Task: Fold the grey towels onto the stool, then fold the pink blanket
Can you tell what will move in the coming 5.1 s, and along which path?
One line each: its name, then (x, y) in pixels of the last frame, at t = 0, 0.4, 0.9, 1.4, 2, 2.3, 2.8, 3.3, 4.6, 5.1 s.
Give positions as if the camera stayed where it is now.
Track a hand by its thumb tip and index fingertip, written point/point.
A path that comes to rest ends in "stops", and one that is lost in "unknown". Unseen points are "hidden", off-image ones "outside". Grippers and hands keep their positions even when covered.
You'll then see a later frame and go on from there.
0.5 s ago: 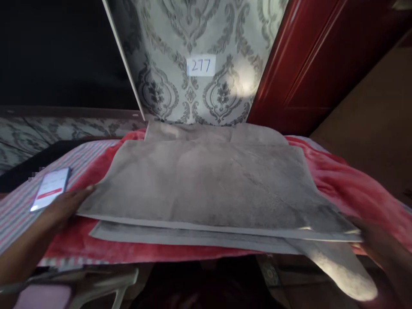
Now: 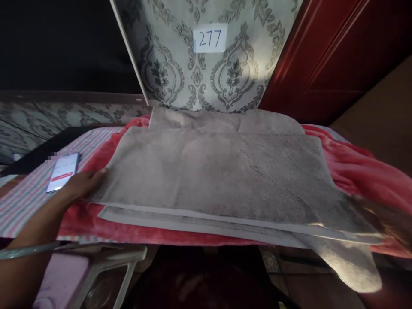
grey towel: (222, 174) (220, 173) (216, 173) (215, 172) (213, 176) (210, 179) (209, 175) stops

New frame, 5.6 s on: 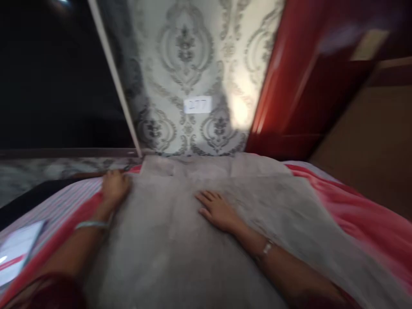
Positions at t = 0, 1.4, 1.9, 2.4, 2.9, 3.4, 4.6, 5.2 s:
grey towel: (212, 236) (211, 214) (218, 217) (226, 218) (221, 217) (225, 219) (224, 222) (217, 233)
right hand: (199, 210)/(195, 197) (300, 174)/(299, 171) (321, 198)/(316, 191) (395, 266)/(379, 249) outside/(393, 264) unknown

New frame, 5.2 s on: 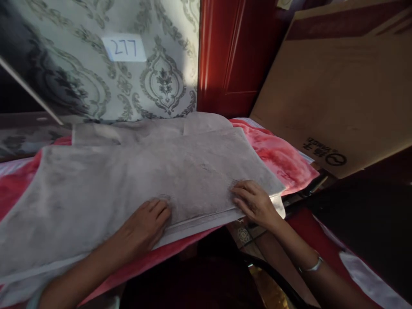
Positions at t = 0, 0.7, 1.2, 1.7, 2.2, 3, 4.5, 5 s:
grey towel: (158, 180) (160, 186) (164, 187) (161, 189) (165, 184) (166, 184) (160, 185) (160, 186)
left hand: (162, 221)/(171, 221) (150, 231)/(157, 234) (107, 231)/(110, 238) (114, 225)/(114, 202) (15, 225)/(25, 219) outside/(4, 244) (24, 169)/(20, 170) (128, 162)/(124, 153)
right hand: (236, 198)/(230, 193) (199, 210)/(194, 207) (187, 210)/(184, 213) (158, 232)/(142, 216) (142, 223)/(126, 210) (144, 223)/(126, 212) (138, 206)/(128, 190) (190, 156)/(190, 147)

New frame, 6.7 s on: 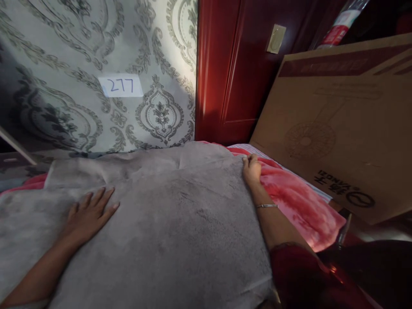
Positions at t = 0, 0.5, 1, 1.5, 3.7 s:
grey towel: (158, 236) (156, 236) (143, 230) (146, 229) (149, 243)
left hand: (114, 204)/(110, 190) (116, 205)/(112, 190) (117, 198)/(112, 187) (117, 198)/(113, 187) outside
right hand: (245, 157)/(245, 159) (242, 159)/(244, 163) (258, 178)/(256, 185) (267, 197)/(267, 200) (275, 212)/(279, 213)

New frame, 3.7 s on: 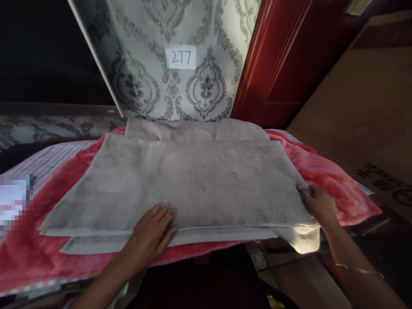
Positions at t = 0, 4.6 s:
grey towel: (190, 182) (203, 185)
left hand: (175, 225)/(173, 226) (62, 204)/(58, 218)

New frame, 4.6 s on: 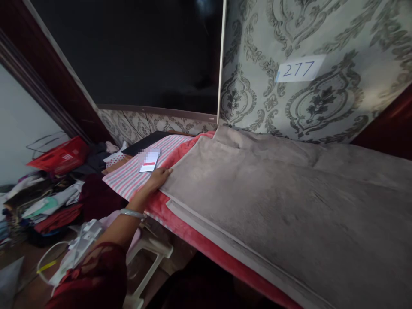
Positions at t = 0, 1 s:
left hand: (172, 170)/(168, 177) (196, 207)/(199, 196)

